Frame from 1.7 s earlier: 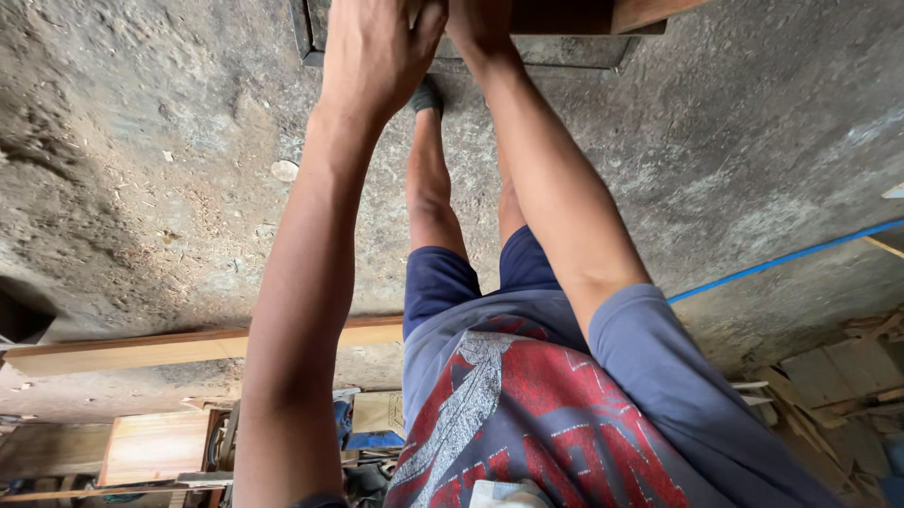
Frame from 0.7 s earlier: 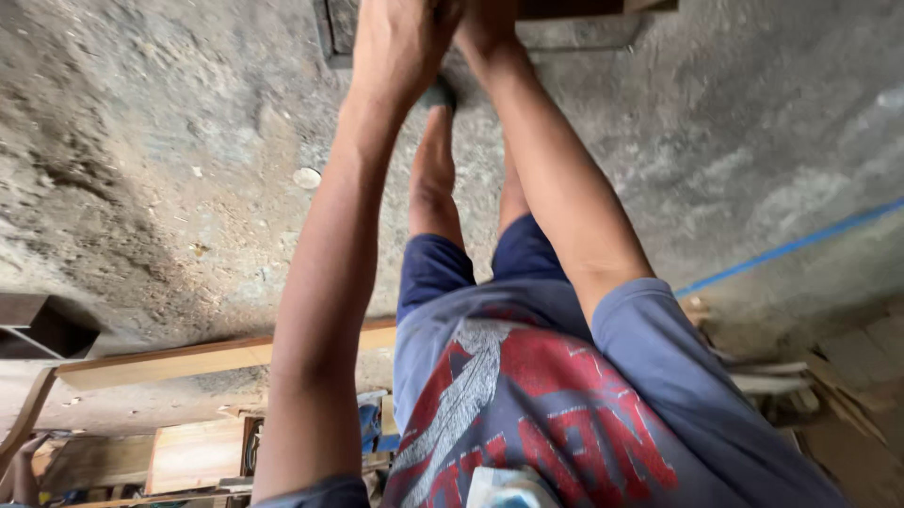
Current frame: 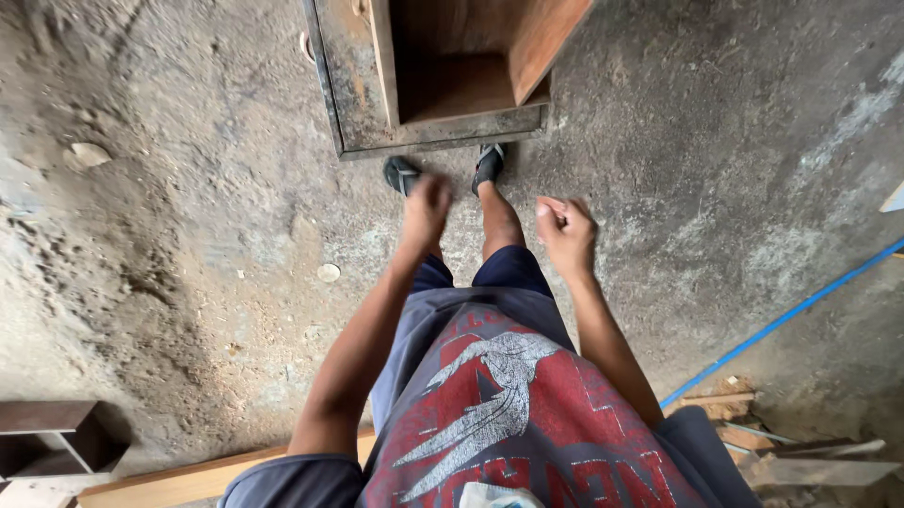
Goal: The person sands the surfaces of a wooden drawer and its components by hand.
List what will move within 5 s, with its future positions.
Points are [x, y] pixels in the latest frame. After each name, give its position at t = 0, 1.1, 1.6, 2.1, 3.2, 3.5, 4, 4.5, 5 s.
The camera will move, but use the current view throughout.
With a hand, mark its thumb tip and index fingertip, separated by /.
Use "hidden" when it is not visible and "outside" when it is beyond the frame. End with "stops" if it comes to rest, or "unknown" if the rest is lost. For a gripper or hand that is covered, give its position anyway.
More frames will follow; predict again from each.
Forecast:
wooden drawer with small knob: [459, 49] [459, 49] [459, 49] outside outside stops
folded reddish sandpaper: [552, 207] [668, 215] [758, 60] outside [588, 204] [568, 215] [513, 196] [481, 58] [469, 69]
left hand: [447, 189]/[441, 173] [664, 220]/[645, 227] [448, 15]/outside outside [451, 80]/[430, 20] [565, 208]/[552, 198] [515, 163]/[499, 172] [408, 119]/[383, 102] [393, 100]/[386, 93]
right hand: [543, 207]/[544, 202] [672, 226]/[658, 213] [780, 33]/[766, 26] outside [595, 190]/[585, 183] [579, 203]/[563, 195] [526, 182]/[511, 175] [495, 36]/[498, 43] [439, 43]/[446, 46]

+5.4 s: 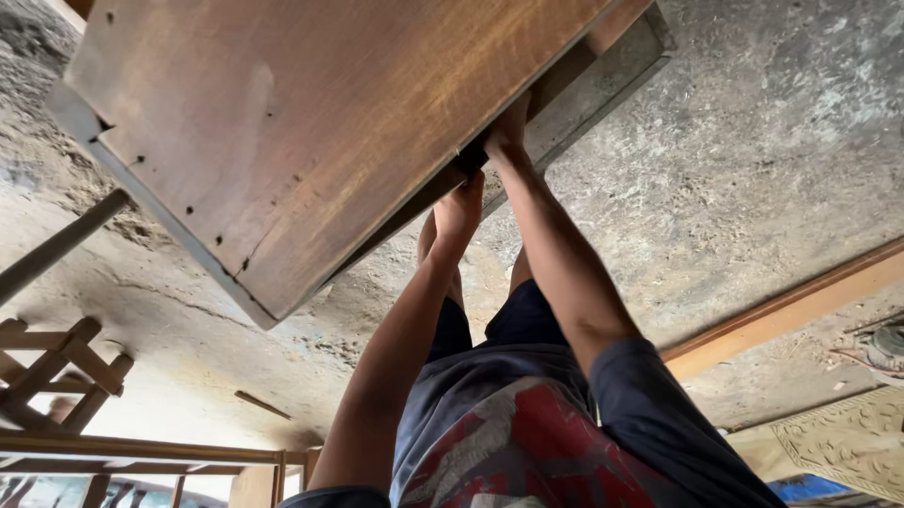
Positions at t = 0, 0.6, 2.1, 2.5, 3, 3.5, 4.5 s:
wooden drawer with small knob: [332, 120] [332, 120] [538, 57] [533, 75] [500, 94] [486, 99] [508, 81]
folded reddish sandpaper: [529, 123] [522, 146] hidden hidden hidden hidden hidden
left hand: [479, 173]/[470, 164] [485, 199]/[476, 193] [552, 59]/[552, 55] [563, 62]/[560, 61] [491, 117]/[486, 100] [530, 53]/[530, 29] [564, 39]/[567, 40]
right hand: [473, 87]/[481, 77] [517, 138]/[512, 123] [604, 56]/[632, 55] [601, 48]/[606, 39] outside outside outside

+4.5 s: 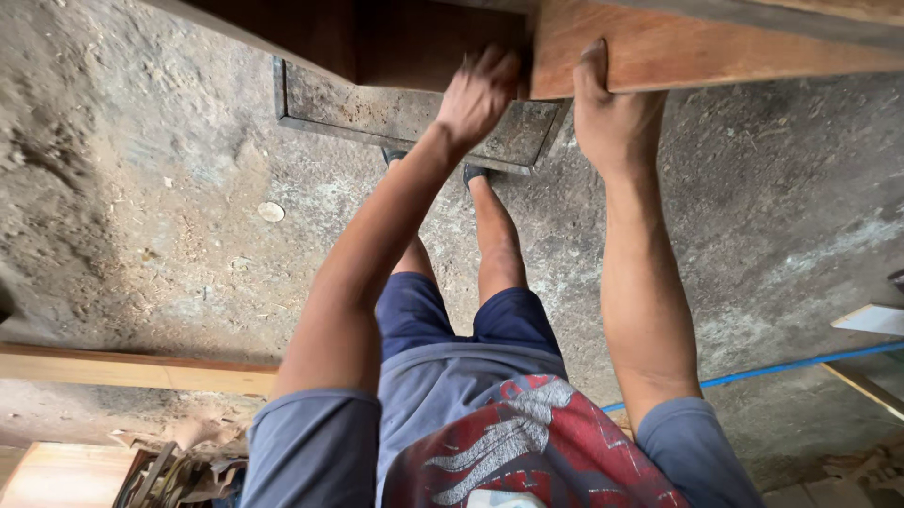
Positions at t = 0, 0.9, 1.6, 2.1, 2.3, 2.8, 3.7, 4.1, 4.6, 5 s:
wooden drawer with small knob: [494, 31] [473, 38] [484, 49] [468, 54] [456, 69] [456, 69] [456, 69] [439, 83] [441, 67] [431, 59]
folded reddish sandpaper: hidden hidden hidden [447, 110] [432, 117] [409, 152] [533, 171] hidden hidden hidden
left hand: [512, 84]/[512, 88] [507, 44]/[517, 21] [468, 81]/[459, 90] [441, 90]/[446, 91] [415, 104]/[424, 109] [389, 139]/[403, 149] [529, 175]/[526, 171] [596, 89]/[561, 62] [581, 78]/[566, 67] [577, 80]/[560, 49]
right hand: [596, 62]/[592, 88] [596, 57]/[594, 67] [591, 64]/[594, 78] [593, 72]/[601, 54] [544, 113]/[594, 91] [412, 170]/[425, 135] [542, 183]/[547, 149] [528, 107]/[544, 88] [528, 76]/[543, 55] [522, 108]/[534, 83]

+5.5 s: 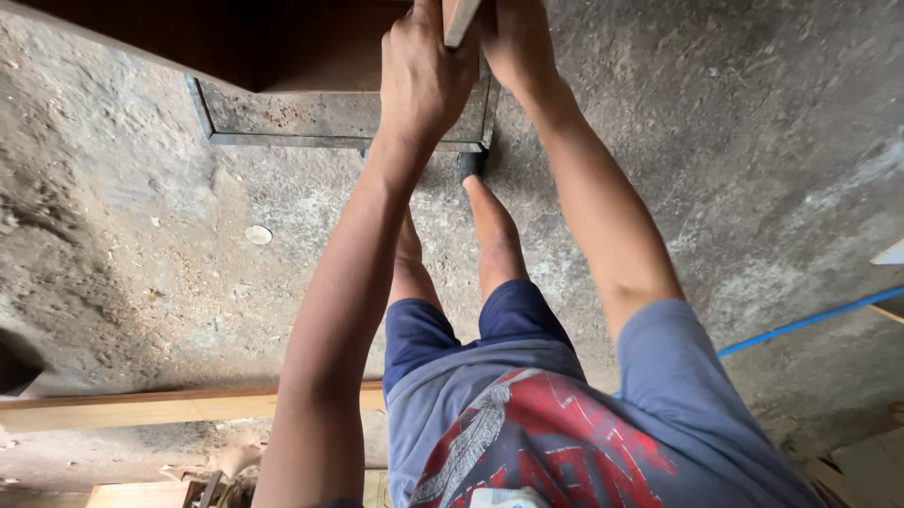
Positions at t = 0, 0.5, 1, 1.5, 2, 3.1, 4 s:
wooden drawer with small knob: [311, 40] [312, 47] [328, 46] [328, 46] [306, 36] [336, 55] [355, 54]
folded reddish sandpaper: hidden hidden [500, 131] [478, 97] hidden hidden hidden
left hand: [467, 20]/outside [472, 16]/[455, 18] [466, 135]/[453, 121] [444, 105]/[425, 91] [377, 62]/[401, 14] [388, 60]/[376, 34] [385, 63]/[373, 36]

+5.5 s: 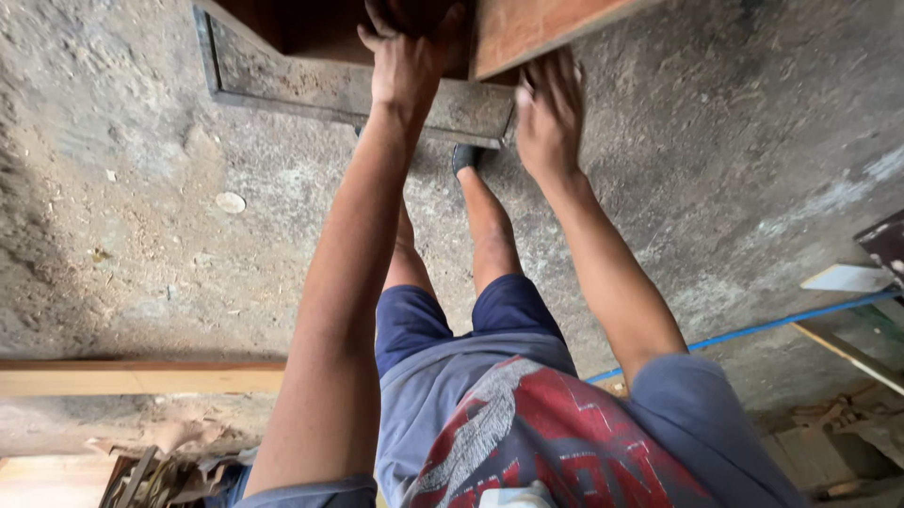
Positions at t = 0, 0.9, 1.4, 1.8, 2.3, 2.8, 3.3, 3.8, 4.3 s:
wooden drawer with small knob: [410, 28] outside outside outside outside outside outside outside outside
folded reddish sandpaper: hidden [622, 308] [666, 254] [596, 345] [562, 353] [528, 362] [607, 234] [569, 301] outside
left hand: [424, 43]/outside [359, 268]/[345, 234] [304, 407]/[308, 398] [272, 374]/[279, 364] [238, 364]/[241, 348] [212, 365]/[213, 345] [117, 265]/[51, 212] unknown
right hand: [512, 97]/[508, 75] [615, 293]/[613, 296] [655, 252]/[649, 230] [582, 342]/[585, 319] [486, 438]/[479, 429] [513, 354]/[518, 347] [595, 235]/[586, 217] [572, 303]/[573, 274] outside

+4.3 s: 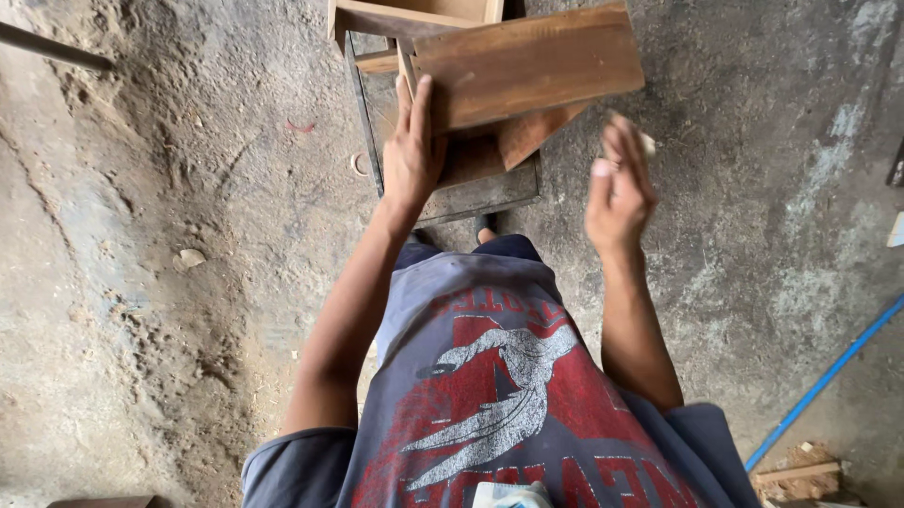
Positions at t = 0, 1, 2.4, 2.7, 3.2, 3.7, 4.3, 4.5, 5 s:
wooden drawer with small knob: [508, 87] [528, 151] [479, 156] [446, 168] [442, 195] [466, 171] [385, 147] [444, 136] [463, 169]
folded reddish sandpaper: [640, 143] [673, 128] [621, 88] [594, 106] [564, 145] [599, 103] [589, 94] [613, 90] [619, 122]
left hand: [435, 131]/[421, 76] [459, 197]/[426, 151] [451, 183]/[465, 172] [470, 182]/[479, 181] [425, 216]/[430, 212] [363, 218]/[367, 210] [539, 158]/[538, 153] [581, 158]/[573, 144] [582, 201]/[560, 194]
right hand: [608, 157]/[610, 129] [664, 128]/[649, 122] [613, 93]/[596, 69] [587, 106]/[574, 107] [558, 153]/[550, 142] [585, 101]/[575, 100] [603, 82]/[571, 72] [609, 86]/[584, 71] [609, 126]/[590, 108]

